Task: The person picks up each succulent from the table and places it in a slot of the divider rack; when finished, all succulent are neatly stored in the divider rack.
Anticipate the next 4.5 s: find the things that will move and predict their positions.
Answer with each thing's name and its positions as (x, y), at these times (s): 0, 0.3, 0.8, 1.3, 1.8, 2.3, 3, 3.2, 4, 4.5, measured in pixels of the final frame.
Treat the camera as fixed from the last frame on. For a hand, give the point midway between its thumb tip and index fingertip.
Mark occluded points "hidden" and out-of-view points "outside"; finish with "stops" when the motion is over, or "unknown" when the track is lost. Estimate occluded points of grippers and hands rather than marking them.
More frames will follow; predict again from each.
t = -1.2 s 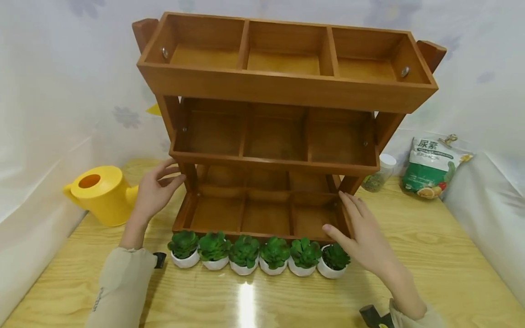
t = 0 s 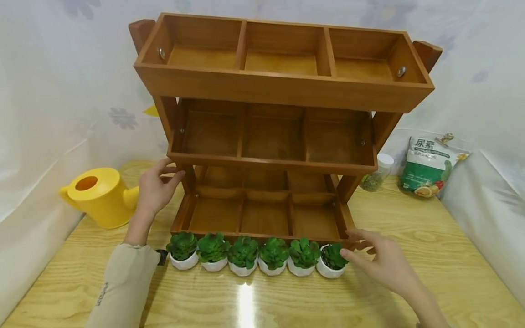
spiky succulent in white pot: (332, 261) (332, 260) (332, 260) (332, 260) (334, 260) (338, 255) (328, 215) (323, 209) (310, 212) (307, 212)
right hand: (345, 242) (337, 257) (333, 259) (335, 259) (336, 260) (343, 254) (334, 217) (331, 209) (316, 210) (312, 212)

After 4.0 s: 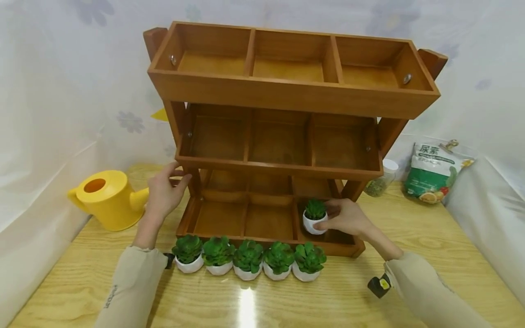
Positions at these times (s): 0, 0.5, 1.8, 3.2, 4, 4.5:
right hand: (321, 215) (317, 217) (335, 220) (313, 262) stops

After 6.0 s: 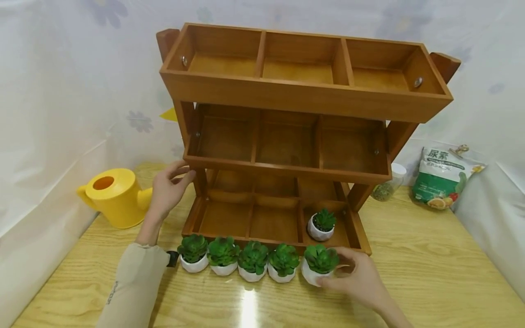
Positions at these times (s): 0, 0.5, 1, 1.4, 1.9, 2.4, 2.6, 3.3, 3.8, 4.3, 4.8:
green succulent in white pot: (319, 264) (324, 250) (308, 221) (290, 213) (274, 209) (267, 212) (266, 213) (271, 216) stops
right hand: (322, 266) (327, 252) (311, 222) (294, 212) (282, 206) (273, 207) (273, 207) (276, 214) (282, 210) (286, 224) (294, 243)

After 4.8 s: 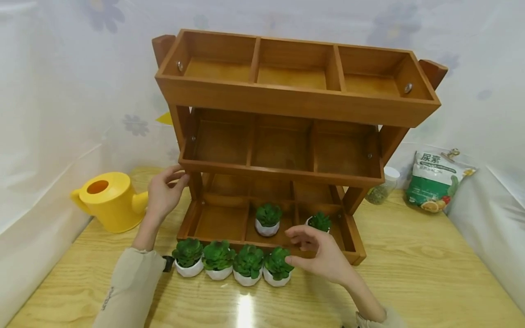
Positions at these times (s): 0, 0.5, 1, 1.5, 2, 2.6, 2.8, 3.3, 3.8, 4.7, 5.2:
green succulent in white pot: (277, 266) (277, 266) (277, 266) (278, 269) (279, 271) (279, 273) (279, 273) (279, 273) (284, 260) (246, 219) (229, 217)
right hand: (289, 247) (294, 259) (289, 270) (282, 272) (281, 272) (280, 274) (280, 275) (282, 274) (288, 258) (249, 219) (233, 217)

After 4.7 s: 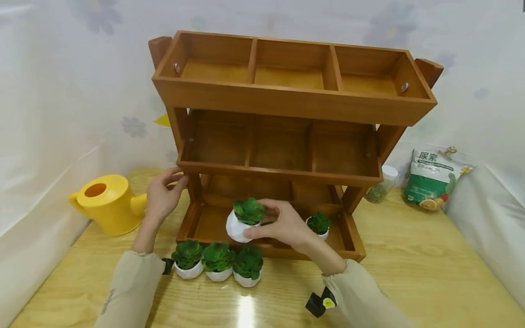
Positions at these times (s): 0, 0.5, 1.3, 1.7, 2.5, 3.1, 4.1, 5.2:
green succulent in white pot: (245, 220) (229, 218) (215, 212) (216, 218) stops
right hand: (248, 220) (233, 218) (216, 211) (219, 213) (222, 215) (234, 211) (257, 246) (257, 270)

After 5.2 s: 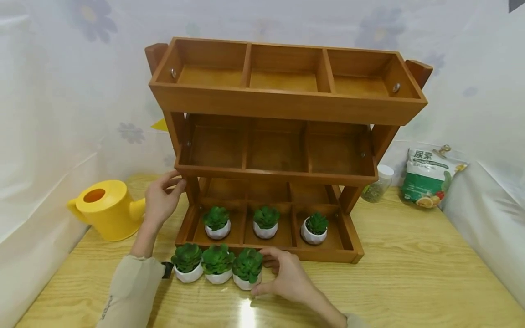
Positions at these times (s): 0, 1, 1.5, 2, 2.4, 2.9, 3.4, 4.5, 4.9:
green succulent in white pot: (247, 269) (247, 268) (252, 270) (254, 272) (254, 273) (270, 238) (291, 210) (330, 147) (331, 143)
right hand: (256, 271) (250, 270) (254, 271) (257, 272) (257, 271) (276, 237) (296, 210) (341, 141) (339, 133)

